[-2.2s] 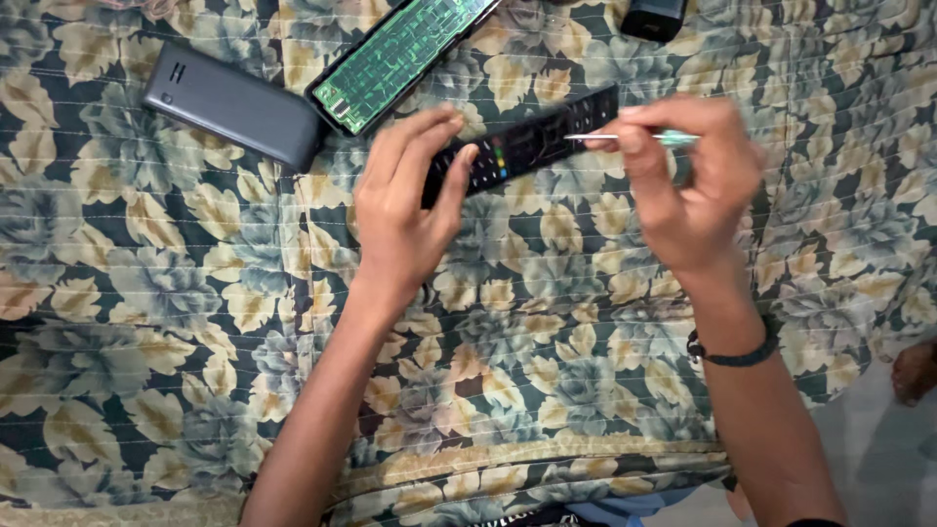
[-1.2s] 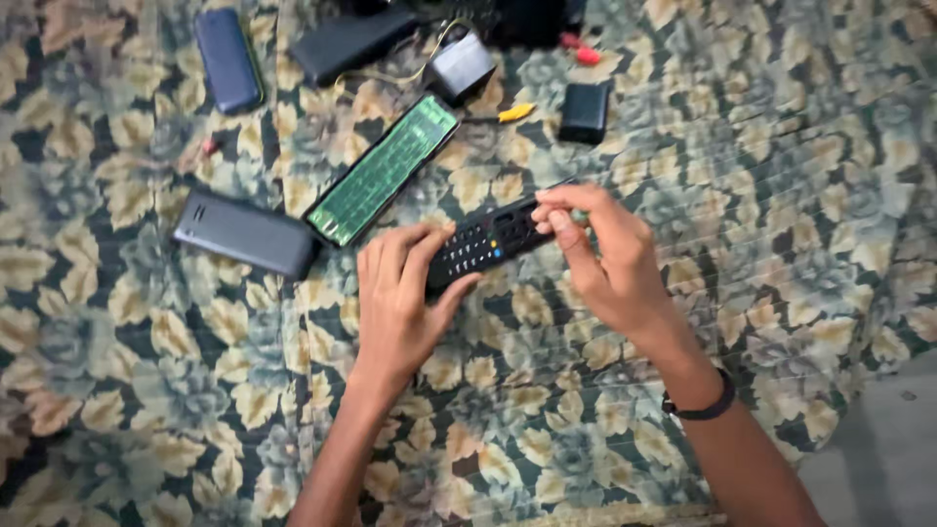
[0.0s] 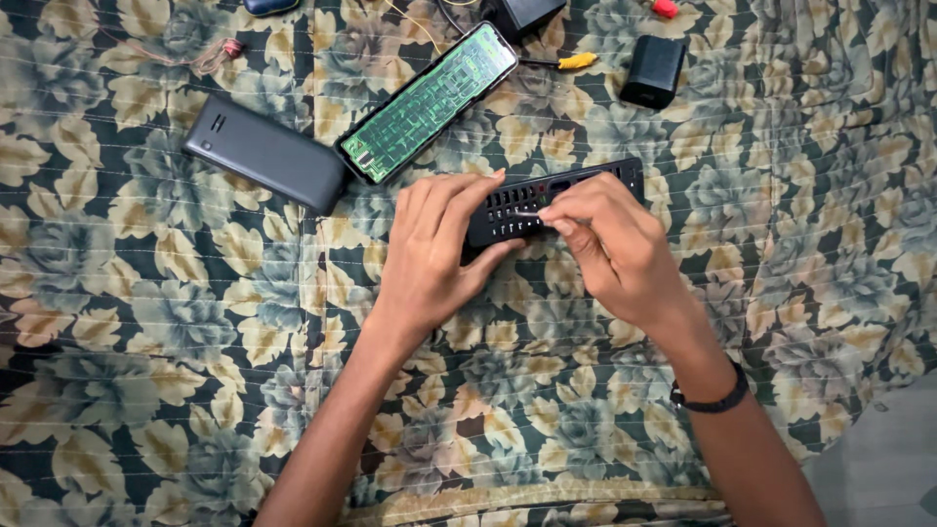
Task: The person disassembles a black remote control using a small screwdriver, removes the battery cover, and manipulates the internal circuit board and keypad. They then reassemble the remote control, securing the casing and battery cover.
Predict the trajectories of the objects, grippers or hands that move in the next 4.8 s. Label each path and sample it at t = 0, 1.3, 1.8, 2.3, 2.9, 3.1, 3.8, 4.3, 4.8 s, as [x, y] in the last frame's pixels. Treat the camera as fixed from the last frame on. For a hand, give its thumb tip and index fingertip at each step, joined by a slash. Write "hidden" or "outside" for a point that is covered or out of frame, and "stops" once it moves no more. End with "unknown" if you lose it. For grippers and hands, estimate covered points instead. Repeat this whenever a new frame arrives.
small green-handled screwdriver: [539, 215] hidden hidden hidden [542, 228] [536, 232] [567, 221] [560, 215] [610, 193]
left hand: [513, 247]/[495, 173] [507, 245]/[493, 177] [513, 248]/[496, 181] [516, 250]/[498, 186] [513, 251]/[497, 191] [514, 250]/[497, 189] [517, 251]/[498, 188] [517, 253]/[503, 191] [515, 256]/[509, 198]
right hand: [556, 219]/[555, 211] [559, 248]/[538, 238] [557, 235]/[546, 231] [573, 234]/[562, 232] [568, 237]/[561, 233] [570, 243]/[557, 236] [598, 227]/[588, 225] [587, 224]/[579, 219] [579, 230]/[567, 224]

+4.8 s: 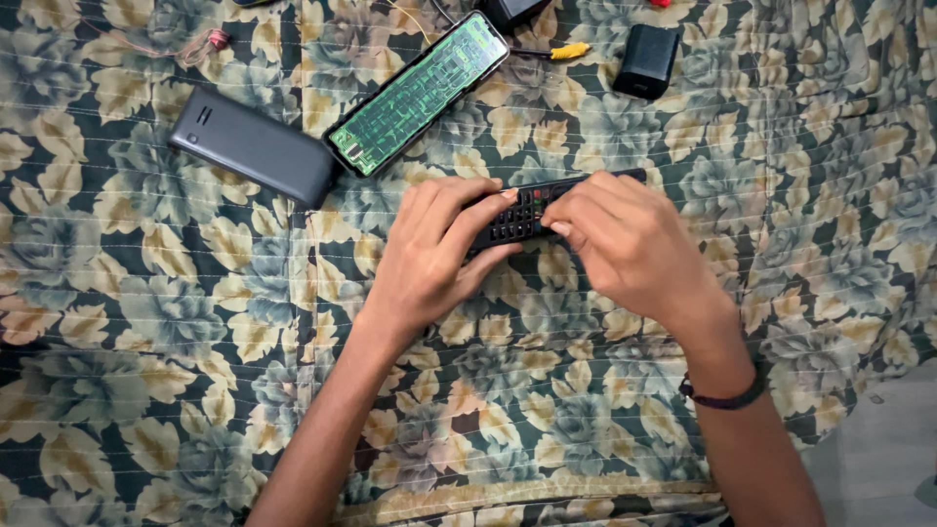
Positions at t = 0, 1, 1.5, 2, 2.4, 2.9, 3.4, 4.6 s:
small green-handled screwdriver: [605, 187] [717, 136] [694, 151] [729, 119] [732, 108] [736, 112] [732, 122] [692, 130]
black remote front cover: [536, 208] [531, 166] [467, 121] [505, 130] [510, 139] [515, 170] stops
black rubber keypad with coloured buttons: [545, 206] [560, 223] stops
remote back half with green circuit board: [417, 94] [417, 94] [417, 94] [417, 94] [417, 94] [417, 94] [382, 115] [402, 129]
black cable with yellow plug: [568, 51] [568, 51] [568, 51] [568, 51] [568, 51] [568, 51] [567, 79] hidden
left hand: [511, 251]/[505, 192] [452, 192]/[441, 163] [428, 182]/[422, 143] [442, 222]/[458, 160] [466, 224]/[481, 201] [462, 187]/[487, 156] [534, 102]/[566, 65] outside
right hand: [575, 224]/[562, 218] [720, 133]/[713, 129] [669, 145]/[664, 141] [721, 124]/[722, 109] [732, 114]/[735, 103] [740, 122]/[741, 111] [738, 135]/[739, 122] [698, 130]/[694, 118]

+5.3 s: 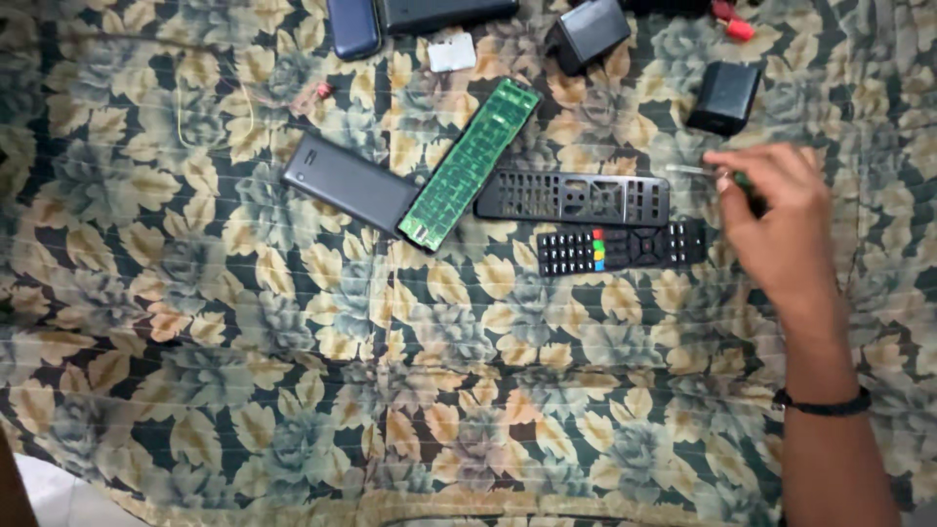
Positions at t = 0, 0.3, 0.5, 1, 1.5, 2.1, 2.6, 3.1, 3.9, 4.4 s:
small green-handled screwdriver: [717, 173] [716, 175] [715, 169] [718, 169] [714, 172] [704, 181] [666, 206] [667, 210] [650, 230] [650, 230]
small bundle of red and white wire: [322, 91] [322, 91] [322, 91] [322, 91] [327, 95] [563, 237] [623, 200] [594, 167] [598, 202] [599, 217]
left hand: [106, 90]/[91, 69] [99, 92]/[79, 71] [89, 79]/[61, 52] [318, 77]/[323, 27] [336, 120]/[320, 96] [554, 245]/[562, 226] [609, 206]/[616, 190] [594, 184]/[600, 136] [597, 209]/[593, 196] [603, 226]/[584, 217]
right hand: [728, 177]/[717, 160] [717, 183]/[714, 167] [717, 176]/[713, 170] [720, 181]/[718, 177] [722, 181]/[715, 177] [705, 188]/[704, 167] [687, 207]/[673, 191] [676, 223]/[673, 207] [663, 238]/[660, 231] [688, 226]/[685, 228]

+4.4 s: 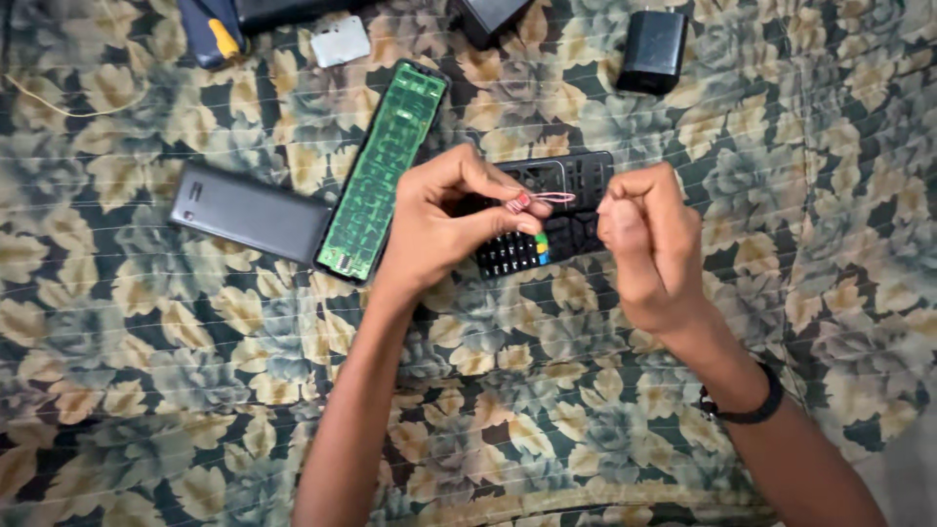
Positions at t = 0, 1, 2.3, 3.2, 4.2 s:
small green-handled screwdriver: [576, 212] [576, 211] [605, 205] [577, 184] [567, 169]
small bundle of red and white wire: [518, 202] [526, 207] [544, 215] [544, 220] [537, 200]
left hand: [525, 212]/[502, 204] [526, 211]/[523, 192] [559, 227]/[533, 206] [563, 228]/[547, 214] [548, 204]/[537, 192]
right hand: [616, 205]/[616, 205] [590, 221]/[589, 211] [598, 199]/[605, 198] [587, 186]/[599, 196] [571, 172]/[584, 195]

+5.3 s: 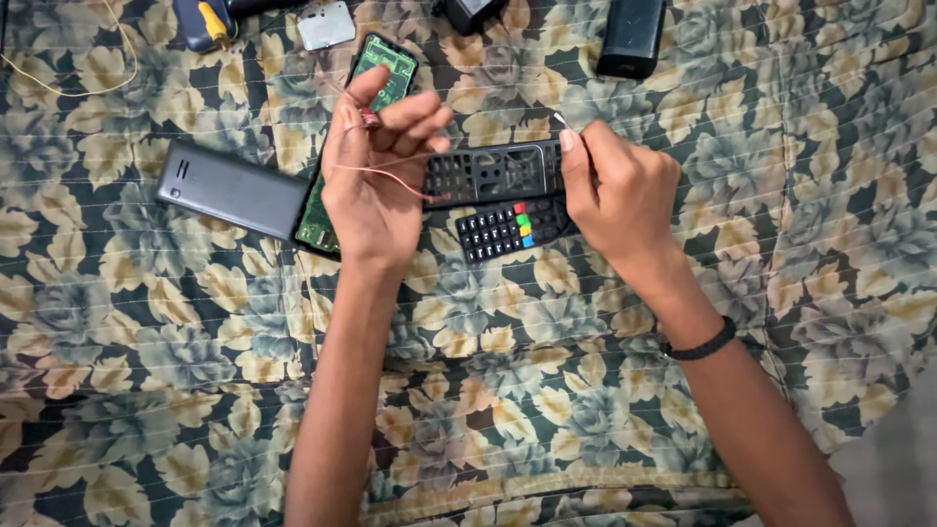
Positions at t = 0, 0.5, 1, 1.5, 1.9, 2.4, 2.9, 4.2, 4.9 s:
small green-handled screwdriver: [564, 123] [561, 127] [563, 124] hidden hidden hidden hidden [622, 177] [626, 174]
small bundle of red and white wire: [369, 119] [374, 115] [422, 132] [474, 153] [529, 194] [525, 190] [526, 209] [518, 223] [513, 213]
left hand: [345, 116]/[384, 84] [350, 109]/[379, 94] [417, 131]/[416, 136] [474, 164]/[476, 129] [520, 206]/[527, 187] [511, 191]/[519, 178] [516, 208]/[529, 187] [517, 225]/[517, 218] [514, 219]/[516, 202]
right hand: [569, 133]/[590, 165] [566, 138]/[587, 165] [569, 135]/[585, 162] [609, 141]/[621, 159] [548, 189]/[606, 191] [548, 195]/[601, 196] [555, 204]/[609, 197] [549, 223]/[604, 199] [544, 218]/[604, 193]

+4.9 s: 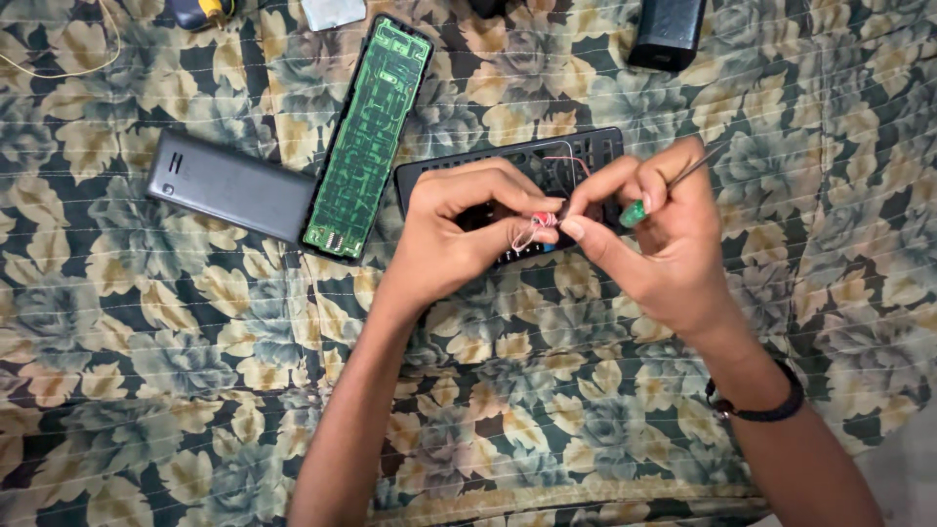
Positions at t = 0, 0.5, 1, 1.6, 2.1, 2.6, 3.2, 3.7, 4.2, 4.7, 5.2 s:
small green-handled screwdriver: [671, 183] [710, 189] [638, 167] [628, 169] [631, 191] [663, 137] [654, 141] stops
small bundle of red and white wire: [543, 221] [501, 177] [510, 170] [542, 176] [514, 174] [463, 293] [340, 251] [338, 212] [353, 198] [371, 166] [390, 158]
left hand: [543, 228]/[547, 210] [504, 188]/[507, 156] [511, 186]/[521, 150] [523, 181]/[542, 152] [490, 174]/[491, 156] [426, 263]/[445, 200] [487, 211]/[495, 200] [471, 234]/[521, 200] [479, 234]/[523, 199] [483, 213]/[531, 179] [487, 204]/[543, 168]
right hand: [575, 227]/[645, 203] [733, 164]/[729, 178] [636, 178]/[637, 165] [640, 182]/[640, 191] [615, 185]/[615, 182] [658, 134]/[665, 130] [642, 140]/[648, 130] [636, 137]/[645, 127] stops

